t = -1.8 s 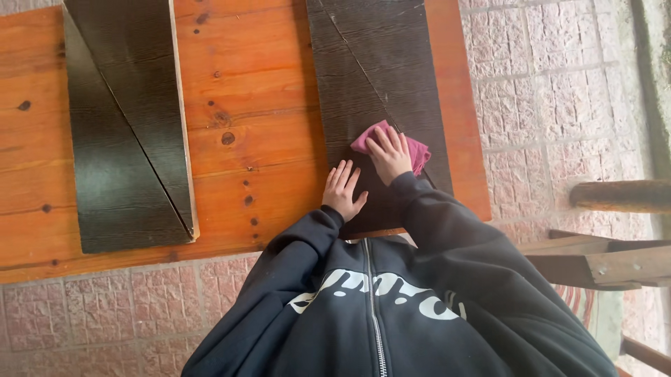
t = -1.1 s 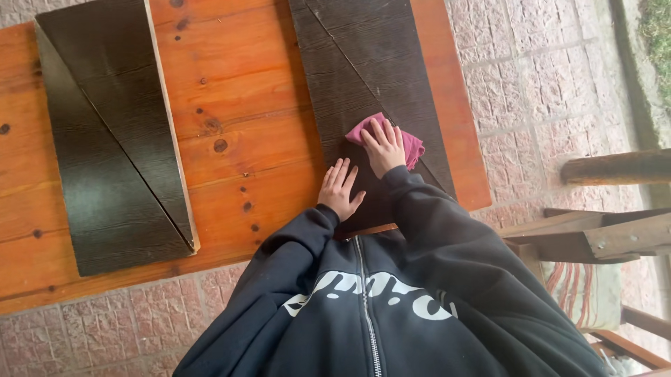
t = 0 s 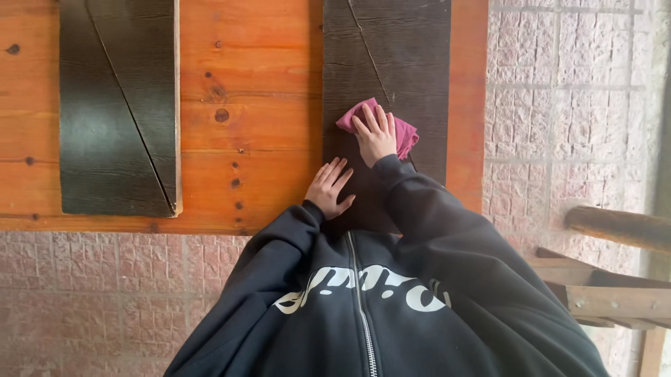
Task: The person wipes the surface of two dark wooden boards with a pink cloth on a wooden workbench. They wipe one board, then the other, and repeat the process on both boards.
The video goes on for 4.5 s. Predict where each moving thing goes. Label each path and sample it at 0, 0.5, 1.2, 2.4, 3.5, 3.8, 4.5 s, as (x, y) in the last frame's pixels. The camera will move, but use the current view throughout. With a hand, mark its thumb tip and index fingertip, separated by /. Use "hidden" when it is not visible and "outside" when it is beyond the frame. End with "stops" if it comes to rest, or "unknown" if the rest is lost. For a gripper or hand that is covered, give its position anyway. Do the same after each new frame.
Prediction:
pink cloth: (377, 128) (363, 137) (354, 133) (338, 123) (380, 112) (367, 113) (364, 104)
left hand: (356, 195)/(355, 167) (347, 187)/(346, 161) (342, 181)/(336, 152) (342, 183)/(336, 155) (353, 141)/(349, 113) (351, 142)/(346, 115) (347, 142)/(343, 116)
right hand: (352, 130)/(349, 112) (340, 144)/(333, 128) (333, 139)/(322, 126) (316, 129)/(308, 115) (358, 113)/(353, 95) (343, 115)/(339, 97) (341, 108)/(337, 88)

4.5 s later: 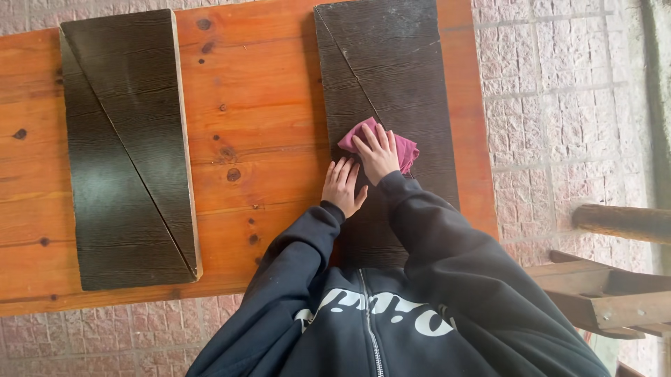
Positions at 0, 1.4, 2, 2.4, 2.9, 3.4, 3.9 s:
pink cloth: (379, 145) (365, 135) (376, 127) (377, 128) (363, 124) (364, 111) (369, 99)
left hand: (368, 186)/(361, 162) (367, 185)/(359, 163) (366, 166)/(356, 143) (369, 163)/(360, 139) (368, 167)/(359, 144) (357, 155)/(349, 136) (365, 136)/(355, 113)
right hand: (356, 150)/(351, 133) (345, 146)/(336, 131) (355, 134)/(347, 120) (358, 136)/(346, 123) (342, 133)/(333, 120) (343, 119)/(334, 105) (347, 105)/(337, 92)

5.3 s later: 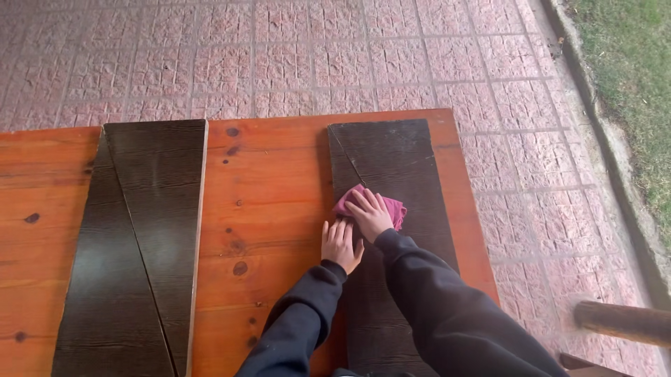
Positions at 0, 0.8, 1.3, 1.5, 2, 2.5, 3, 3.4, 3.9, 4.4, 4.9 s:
pink cloth: (370, 207) (356, 203) (364, 195) (371, 199) (377, 189) (376, 176) (356, 151) (343, 123) (357, 121) (346, 101) (364, 144)
left hand: (364, 243)/(354, 222) (350, 237)/(345, 219) (358, 236)/(353, 217) (364, 237)/(359, 217) (362, 209)/(358, 200) (371, 211)/(362, 187) (368, 196)/(345, 172) (359, 189)/(338, 164) (348, 167)/(340, 146) (350, 160)/(337, 140) (357, 187)/(353, 170)
right hand: (349, 211)/(341, 200) (336, 208)/(328, 196) (342, 203)/(335, 191) (348, 206)/(340, 196) (359, 198)/(350, 183) (358, 184)/(351, 173) (336, 161)/(328, 149) (322, 133)/(315, 121) (336, 129)/(327, 119) (325, 112)/(315, 102) (344, 148)/(331, 142)

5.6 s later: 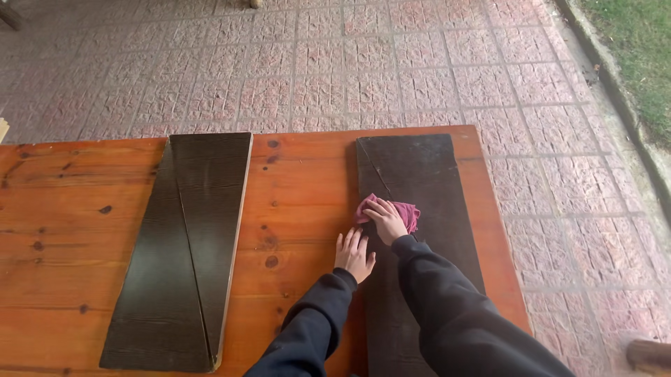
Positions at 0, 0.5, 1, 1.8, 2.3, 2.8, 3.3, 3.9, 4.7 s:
pink cloth: (388, 215) (418, 259) (464, 318) outside outside (538, 358) stops
left hand: (375, 255)/(369, 237) (385, 281)/(375, 261) (421, 312)/(419, 289) outside/(486, 367) outside/(491, 358) (455, 333)/(448, 307) (341, 335)/(331, 311) (282, 345)/(276, 322) (249, 296)/(242, 276)
right hand: (373, 215)/(360, 207) (404, 256)/(390, 250) (448, 310)/(437, 297) outside (504, 371)/(520, 356) (479, 324)/(490, 308) (352, 329)/(355, 312) (287, 337)/(294, 322) (267, 292)/(276, 276)

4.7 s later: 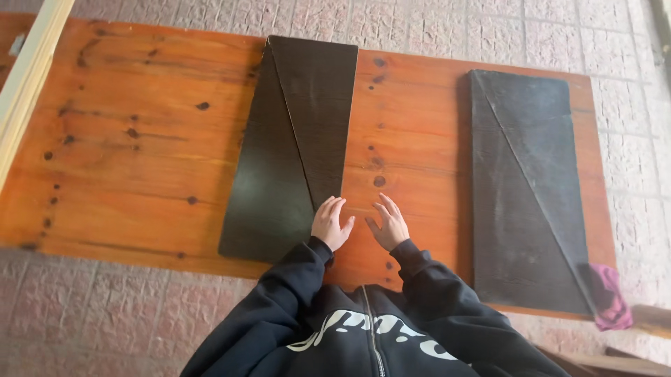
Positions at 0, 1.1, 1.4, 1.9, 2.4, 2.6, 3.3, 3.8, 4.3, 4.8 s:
dark triangular wooden board: (315, 113) (315, 113) (286, 104) (294, 98) (291, 97) (293, 99) (312, 80) (365, 128) (395, 131) (416, 134)
left hand: (355, 217)/(346, 198) (259, 204)/(258, 188) (259, 209)/(258, 195) (263, 199)/(261, 188) (259, 195)/(256, 186) (264, 198)/(261, 188) (313, 140)/(296, 134) (370, 183)/(355, 170) (398, 189)/(388, 176) (405, 193)/(399, 178)
right hand: (365, 216)/(371, 202) (285, 200)/(299, 185) (285, 202)/(296, 186) (296, 191)/(316, 170) (293, 183)/(318, 166) (297, 188)/(323, 172) (304, 195)/(328, 185) (373, 230)/(392, 217) (404, 239)/(423, 220) (403, 244)/(423, 224)

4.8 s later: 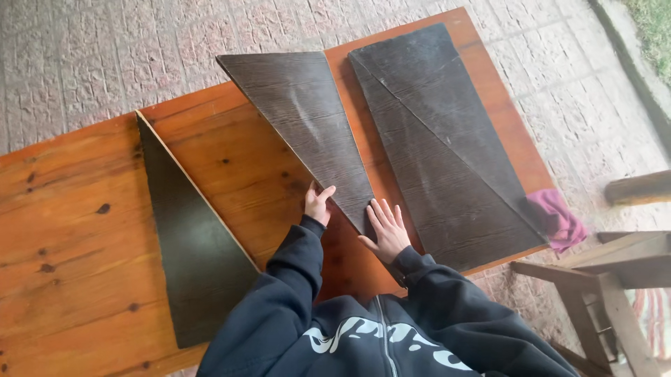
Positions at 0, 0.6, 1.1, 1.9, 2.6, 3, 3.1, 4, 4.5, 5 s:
dark triangular wooden board: (310, 123) (378, 135) (410, 136) (399, 134) (396, 120) (396, 119) (399, 121) (358, 121) stops
left hand: (335, 185)/(323, 171) (395, 188)/(382, 178) (407, 197)/(395, 188) (399, 180)/(385, 197) (395, 167)/(383, 185) (395, 166)/(384, 185) (395, 168)/(383, 186) (409, 224)/(399, 235) (399, 227)/(390, 234) (427, 227)/(417, 231)
right hand: (356, 237)/(366, 207) (420, 234)/(425, 206) (428, 243)/(438, 217) (423, 236)/(432, 208) (423, 224)/(431, 196) (421, 223)/(430, 194) (420, 225)/(430, 197) (417, 207)/(411, 187) (418, 208)/(414, 194) (460, 225)/(457, 213)

